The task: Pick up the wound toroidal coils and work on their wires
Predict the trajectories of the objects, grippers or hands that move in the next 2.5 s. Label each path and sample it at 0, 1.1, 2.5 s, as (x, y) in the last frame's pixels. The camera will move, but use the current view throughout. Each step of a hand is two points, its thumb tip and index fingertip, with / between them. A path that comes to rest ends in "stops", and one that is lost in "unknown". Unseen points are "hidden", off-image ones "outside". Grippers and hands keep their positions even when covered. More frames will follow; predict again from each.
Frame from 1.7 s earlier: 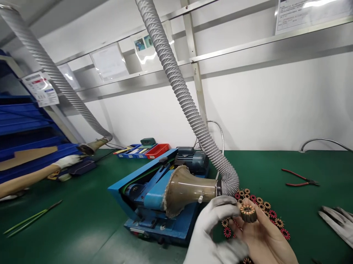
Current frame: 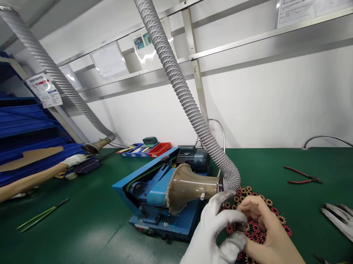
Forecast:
right hand: (238, 236)/(237, 213) (248, 230)/(244, 215) (246, 220)/(244, 217)

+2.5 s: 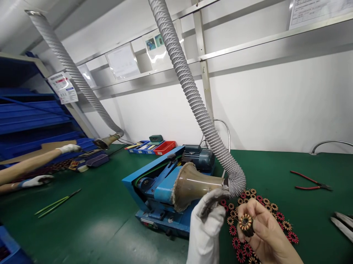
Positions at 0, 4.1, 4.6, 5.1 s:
left hand: (229, 212)/(226, 197) outside/(236, 243) (230, 262)/(231, 244) (227, 249)/(224, 234)

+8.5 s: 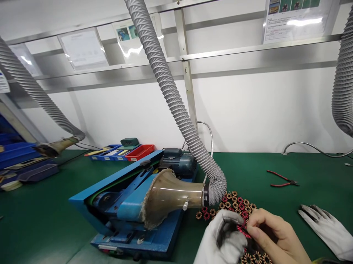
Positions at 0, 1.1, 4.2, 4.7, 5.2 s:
left hand: (246, 235)/(241, 224) (239, 225)/(244, 226) (241, 229)/(242, 225) (236, 230)/(240, 225) (238, 232)/(242, 226)
right hand: (245, 223)/(247, 243) (248, 220)/(250, 240) (245, 222)/(249, 245) (244, 224)/(245, 245) (245, 213)/(245, 233)

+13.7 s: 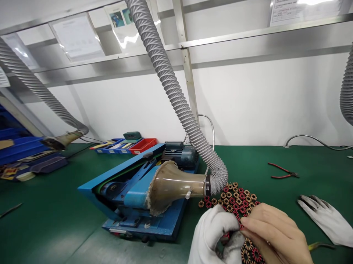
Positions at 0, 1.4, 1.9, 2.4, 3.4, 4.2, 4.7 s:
red wound toroidal coil: hidden hidden hidden (232, 242) (223, 232) stops
right hand: (247, 226)/(239, 228) (245, 226)/(241, 227) (247, 212)/(252, 242) (244, 221)/(245, 238) (247, 222)/(246, 236) (244, 220)/(250, 239) (242, 230)/(240, 232)

